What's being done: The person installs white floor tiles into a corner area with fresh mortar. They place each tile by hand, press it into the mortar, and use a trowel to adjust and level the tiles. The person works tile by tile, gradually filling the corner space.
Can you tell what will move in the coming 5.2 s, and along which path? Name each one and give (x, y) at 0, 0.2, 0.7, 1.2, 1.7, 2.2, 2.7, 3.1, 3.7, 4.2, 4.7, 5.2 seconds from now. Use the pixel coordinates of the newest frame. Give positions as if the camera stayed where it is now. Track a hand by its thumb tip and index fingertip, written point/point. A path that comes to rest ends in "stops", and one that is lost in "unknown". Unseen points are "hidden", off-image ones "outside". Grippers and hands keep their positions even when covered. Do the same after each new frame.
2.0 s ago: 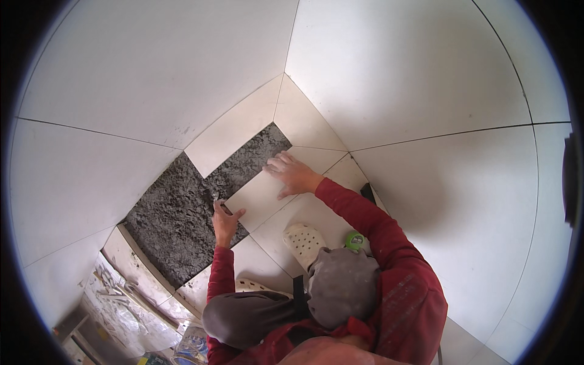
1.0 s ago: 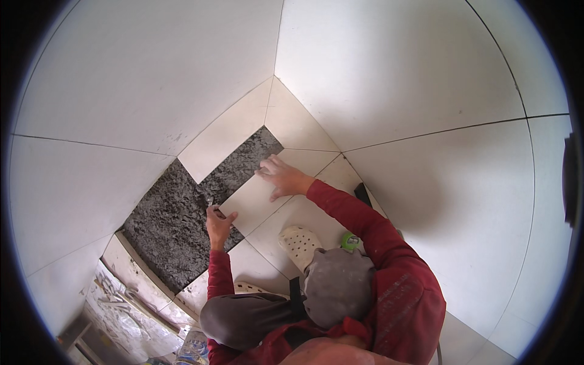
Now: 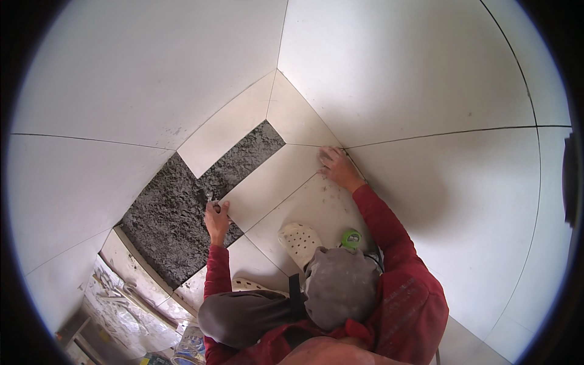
left hand: (227, 201)/(219, 202) (226, 201)/(219, 203) (228, 202)/(222, 200) (229, 203)/(224, 201) (229, 202)/(224, 200) (216, 217)/(214, 217) (244, 238)/(239, 229) (250, 240)/(239, 226) (252, 239)/(241, 225) (243, 242)/(235, 230) (260, 241)/(248, 226) (256, 240)/(245, 227)
right hand: (320, 171)/(319, 156) (320, 171)/(317, 156) (319, 171)/(316, 156) (320, 171)/(318, 156) (321, 171)/(319, 155) (323, 166)/(325, 154) (280, 211)/(272, 206) (251, 191)/(240, 180) (253, 194)/(244, 181) (264, 218)/(261, 210) (274, 231)/(280, 230) (274, 232)/(279, 231)

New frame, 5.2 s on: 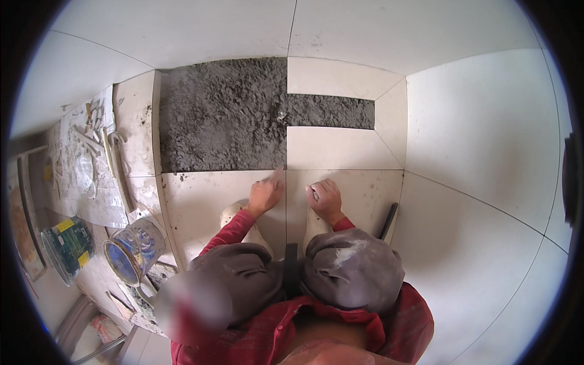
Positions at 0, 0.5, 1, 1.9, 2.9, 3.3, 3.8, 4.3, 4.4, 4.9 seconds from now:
left hand: (282, 184)/(281, 166) (278, 181)/(279, 163) (271, 165)/(268, 148) (273, 146)/(274, 123) (282, 213)/(284, 200) (367, 112)/(356, 109) (367, 109)/(358, 110) (368, 107)/(359, 104) stops
right hand: (308, 188)/(313, 190) (306, 187)/(311, 190) (316, 173)/(320, 168) (314, 141)/(322, 125) (343, 148)/(348, 139) (363, 147)/(367, 139) (367, 134)/(372, 125) (367, 130)/(374, 119) (368, 128)/(375, 118) (370, 125)/(377, 117)

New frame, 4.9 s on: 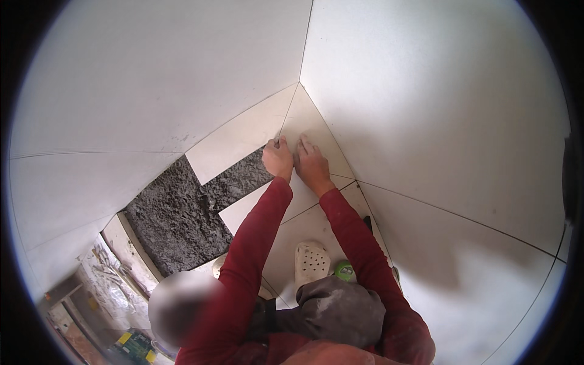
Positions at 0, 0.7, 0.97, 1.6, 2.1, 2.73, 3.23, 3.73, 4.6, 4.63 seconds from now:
left hand: (282, 136)/(278, 141) (281, 138)/(276, 142) (280, 137)/(277, 144) (279, 139)/(274, 144) (286, 171)/(279, 158) (295, 181)/(279, 157) (276, 142)/(272, 136) (281, 141)/(278, 136) stops
right hand: (295, 156)/(299, 142) (294, 155)/(297, 135) (290, 155)/(295, 129) (287, 157)/(291, 133) (287, 155)/(293, 131) (286, 157)/(292, 131) (286, 155)/(293, 133) (304, 131)/(304, 118) (289, 128)/(290, 127) (289, 128)/(289, 127)

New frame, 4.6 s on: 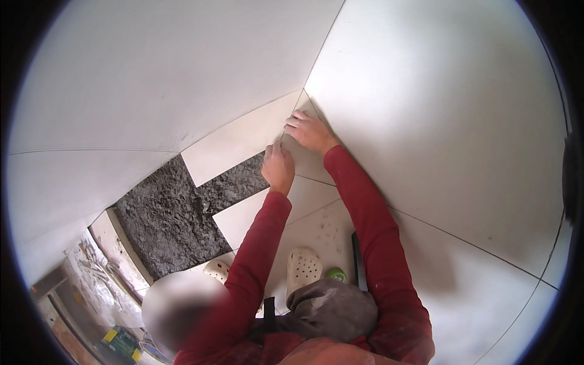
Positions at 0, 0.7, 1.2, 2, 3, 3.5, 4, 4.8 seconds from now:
left hand: (283, 149)/(280, 142) (284, 148)/(279, 140) (292, 152)/(275, 136) (288, 151)/(276, 135) (289, 152)/(288, 128) (226, 173)/(232, 151) (206, 231)/(205, 225) (197, 167)/(184, 156)
right hand: (290, 132)/(290, 131) (285, 131)/(287, 130) (311, 153)/(313, 147) (339, 190)/(342, 185) (300, 208)/(301, 201) (306, 214)/(308, 207) (285, 228)/(284, 221) (285, 246)/(282, 238)

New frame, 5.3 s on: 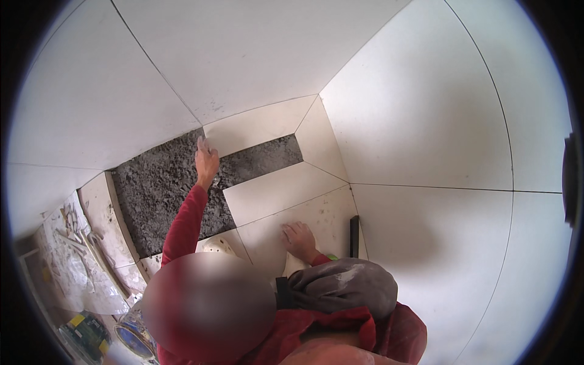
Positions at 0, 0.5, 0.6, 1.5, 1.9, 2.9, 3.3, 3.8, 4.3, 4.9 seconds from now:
left hand: (212, 149)/(199, 136) (210, 147)/(197, 134) (212, 148)/(198, 135) (212, 202)/(203, 185) (220, 201)/(214, 192) (224, 205)/(211, 192) stops
right hand: (283, 234)/(282, 227) (283, 234)/(282, 226) (284, 234)/(283, 226) (280, 234)/(279, 228) (284, 228)/(284, 222) (334, 196)/(341, 187) (335, 197)/(341, 186) (327, 202)/(333, 191) (328, 199)/(335, 189) (328, 190)/(335, 183)

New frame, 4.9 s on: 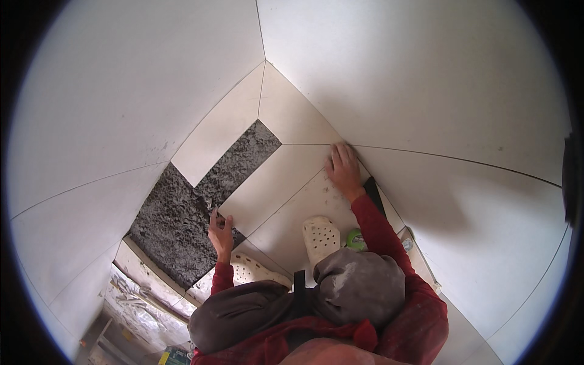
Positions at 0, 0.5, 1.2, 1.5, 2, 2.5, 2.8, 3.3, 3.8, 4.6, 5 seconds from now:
left hand: (229, 218)/(217, 208) (230, 218)/(217, 208) (229, 216)/(217, 207) (229, 216)/(217, 207) (230, 216)/(218, 207) (202, 188)/(184, 179) (219, 164)/(197, 143) (219, 162)/(198, 141) (219, 162)/(197, 141) (225, 160)/(206, 141) (296, 142)/(293, 117)
right hand: (328, 159)/(333, 147) (330, 155)/(333, 145) (329, 155)/(333, 145) (329, 156)/(332, 146) (330, 156)/(333, 144) (322, 158)/(322, 146) (309, 151)/(309, 138) (305, 148)/(305, 134) (307, 148)/(307, 134) (311, 154)/(311, 140) (308, 142)/(312, 124)

